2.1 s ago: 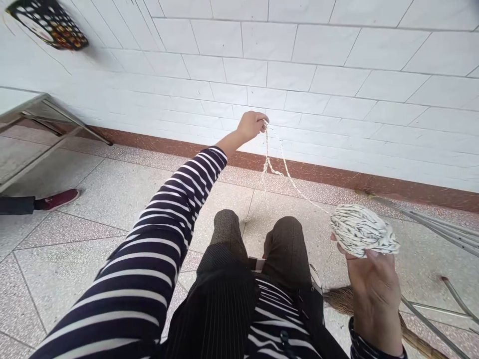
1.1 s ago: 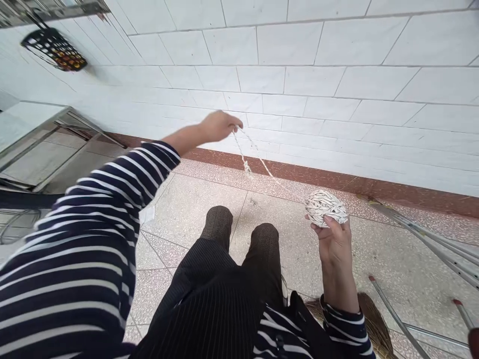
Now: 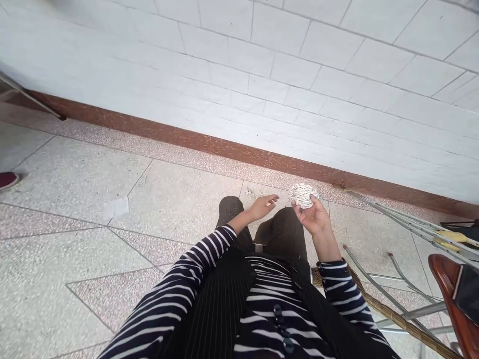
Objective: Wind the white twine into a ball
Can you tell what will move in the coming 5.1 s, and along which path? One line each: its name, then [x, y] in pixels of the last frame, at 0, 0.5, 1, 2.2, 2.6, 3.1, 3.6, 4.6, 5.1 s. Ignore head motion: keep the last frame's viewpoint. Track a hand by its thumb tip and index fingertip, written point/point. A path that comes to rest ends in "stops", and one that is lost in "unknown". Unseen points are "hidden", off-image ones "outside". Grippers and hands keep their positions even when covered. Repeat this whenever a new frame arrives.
ball of white twine: [304, 195] [304, 200] [298, 208] [304, 200] [310, 182] [314, 177] [282, 217] [282, 210] [286, 219]
left hand: [275, 205]/[280, 199] [282, 208]/[283, 216] [276, 206]/[277, 215] [280, 205]/[282, 212] [276, 217]/[272, 225] [272, 217]/[266, 225] [276, 196]/[271, 202] [277, 207]/[271, 211] [275, 204]/[275, 205]
right hand: [308, 195]/[304, 195] [304, 206]/[305, 194] [300, 215]/[305, 201] [307, 209]/[307, 193] [307, 189]/[323, 177] [306, 186]/[320, 173] [287, 225]/[285, 208] [280, 212]/[279, 202] [291, 227]/[286, 204]

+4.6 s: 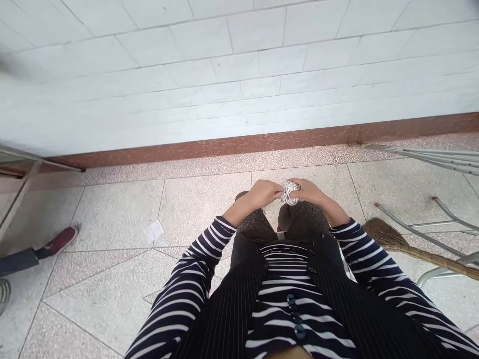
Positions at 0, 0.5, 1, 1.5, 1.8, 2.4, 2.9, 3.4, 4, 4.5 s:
ball of white twine: [290, 193] [295, 204] [314, 188] [323, 182] [324, 181] [337, 183] [381, 172] [372, 161] [311, 159] [357, 159]
left hand: [284, 193]/[279, 198] [281, 190]/[283, 190] [278, 194]/[279, 191] [270, 194]/[270, 190] [272, 197]/[274, 194] [294, 192]/[296, 189] [261, 179]/[266, 184] [261, 172]/[264, 169] [285, 171]/[286, 179] [266, 156]/[267, 160]
right hand: [290, 197]/[286, 185] [302, 212]/[292, 189] [320, 194]/[310, 172] [331, 189]/[328, 166] [334, 188]/[331, 164] [350, 192]/[346, 162] [395, 179]/[389, 155] [383, 171]/[382, 145] [322, 166]/[316, 145] [374, 173]/[382, 127]

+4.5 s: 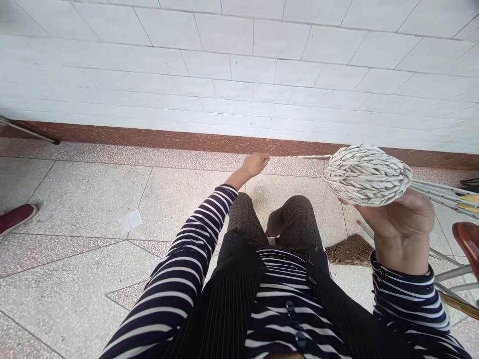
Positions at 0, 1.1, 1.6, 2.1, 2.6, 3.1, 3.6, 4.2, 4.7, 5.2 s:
ball of white twine: [367, 176] [472, 203] [422, 186] [389, 175] [306, 180] [332, 168] [302, 175] [284, 203] [306, 206] [365, 202]
left hand: [268, 160]/[269, 164] [277, 88]/[280, 95] [255, 154]/[257, 157] [257, 172]/[261, 171] [299, 183]/[301, 180] [284, 187]/[284, 195] [284, 193]/[280, 201] [280, 187]/[282, 189] [271, 184]/[272, 185] [258, 177]/[265, 174]
right hand: [383, 191]/[393, 151] outside unknown

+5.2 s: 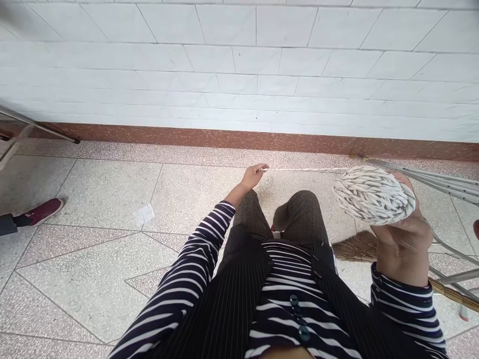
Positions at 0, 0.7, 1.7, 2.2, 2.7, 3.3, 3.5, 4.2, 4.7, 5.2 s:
ball of white twine: [373, 195] [438, 161] [405, 132] hidden hidden [316, 159] [333, 151] [333, 143] [288, 191] [293, 199]
left hand: [263, 172]/[270, 169] [251, 175]/[257, 174] [267, 158]/[269, 162] [268, 149]/[270, 153] [280, 170]/[284, 167] [297, 164]/[300, 169] [293, 172]/[295, 181] [281, 193]/[280, 202] [283, 178]/[284, 182] [283, 181]/[285, 184]
right hand: [383, 211]/[389, 176] [434, 186]/[464, 155] [404, 154]/[450, 114] unknown

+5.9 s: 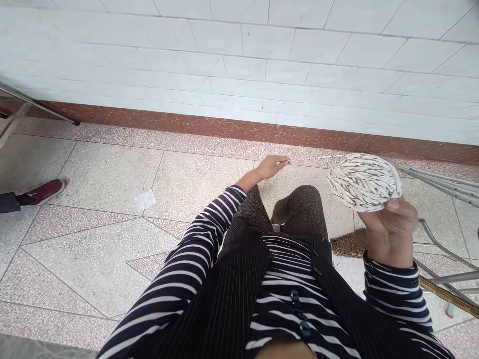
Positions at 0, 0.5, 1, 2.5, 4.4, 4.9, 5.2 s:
ball of white twine: [364, 182] [467, 200] [436, 206] [403, 184] hidden hidden hidden
left hand: [288, 163]/[291, 163] [282, 144]/[278, 151] [285, 77]/[284, 93] [285, 104]/[287, 108] [249, 155]/[251, 155] [250, 159]/[252, 157] [254, 157]/[256, 158]
right hand: [377, 201]/[385, 167] outside [453, 224]/[473, 194] [420, 200]/[429, 174] unknown

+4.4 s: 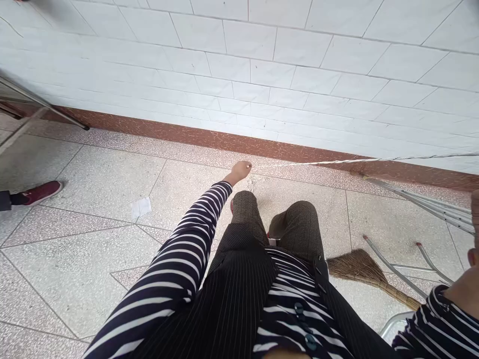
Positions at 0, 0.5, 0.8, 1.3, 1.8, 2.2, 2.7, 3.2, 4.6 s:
ball of white twine: hidden hidden hidden [330, 188] [298, 199] [306, 202] [324, 191] [316, 195] [318, 193]
left hand: [249, 168]/[252, 169] [250, 173]/[252, 171] [254, 170]/[255, 172] [276, 171]/[279, 173] [284, 177]/[285, 180] [269, 156]/[269, 156] [266, 167]/[266, 168] [274, 175]/[279, 171] [283, 220]/[280, 227]

